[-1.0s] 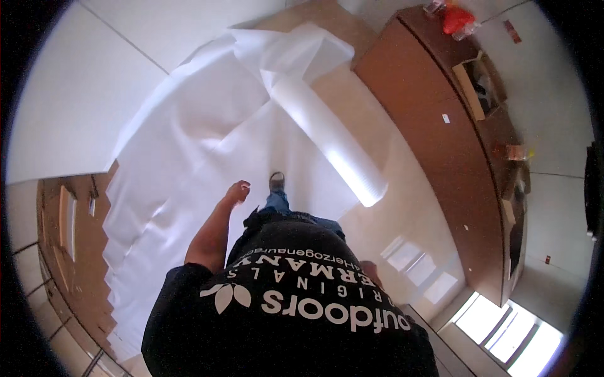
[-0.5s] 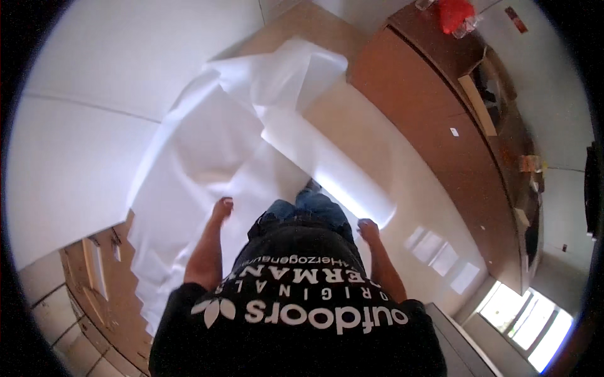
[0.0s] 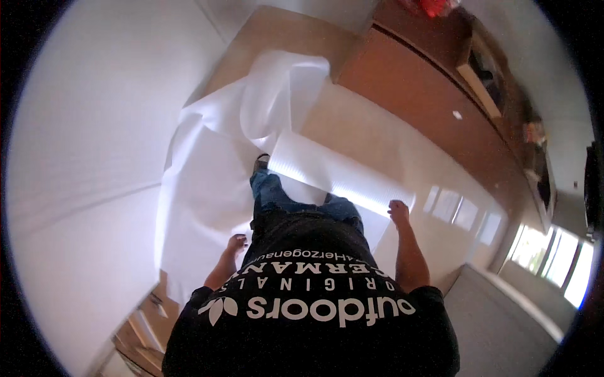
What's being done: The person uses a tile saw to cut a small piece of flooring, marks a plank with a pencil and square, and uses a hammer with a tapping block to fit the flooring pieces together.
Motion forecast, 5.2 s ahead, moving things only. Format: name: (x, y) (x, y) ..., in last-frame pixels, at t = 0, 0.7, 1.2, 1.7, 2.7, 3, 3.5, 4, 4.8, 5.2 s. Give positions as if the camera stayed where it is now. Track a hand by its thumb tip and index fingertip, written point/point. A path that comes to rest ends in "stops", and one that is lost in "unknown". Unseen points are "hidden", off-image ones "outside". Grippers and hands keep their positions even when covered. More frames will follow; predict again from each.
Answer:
black waist pouch with strap: hidden hidden hidden hidden hidden hidden hidden (457, 185) (470, 245) (481, 238)
left hand: (247, 239)/(247, 232) (171, 94)/(174, 92) (209, 130)/(213, 128) (196, 121)/(199, 121) (228, 129)/(230, 128) (226, 127)/(228, 126) (355, 140)/(358, 137) (455, 179)/(455, 183) (471, 244)/(466, 242) (483, 233)/(478, 229)
right hand: (391, 202)/(388, 202) (320, 223)/(321, 224) (319, 239)/(323, 237) (307, 231)/(308, 232) (303, 265)/(306, 265) (344, 222)/(342, 223) (379, 256)/(377, 256) (404, 259)/(403, 256) (466, 260)/(463, 257) (481, 248)/(476, 246)

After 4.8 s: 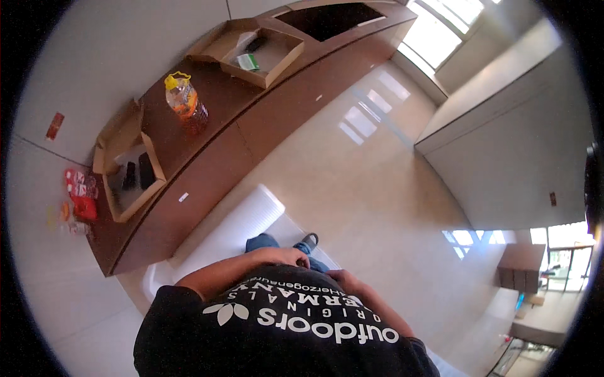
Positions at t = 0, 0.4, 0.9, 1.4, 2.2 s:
black waist pouch with strap: (311, 265) (316, 235) (338, 180) (356, 156) (366, 203)
left hand: (302, 273)/(306, 268) (301, 241)/(299, 240) (328, 188)/(325, 190) (346, 160)/(344, 164) (303, 225)/(313, 233)
right hand: (325, 283)/(324, 280) (332, 241)/(328, 243) (360, 189)/(354, 188) (380, 156)/(375, 159) (382, 58)/(369, 43)

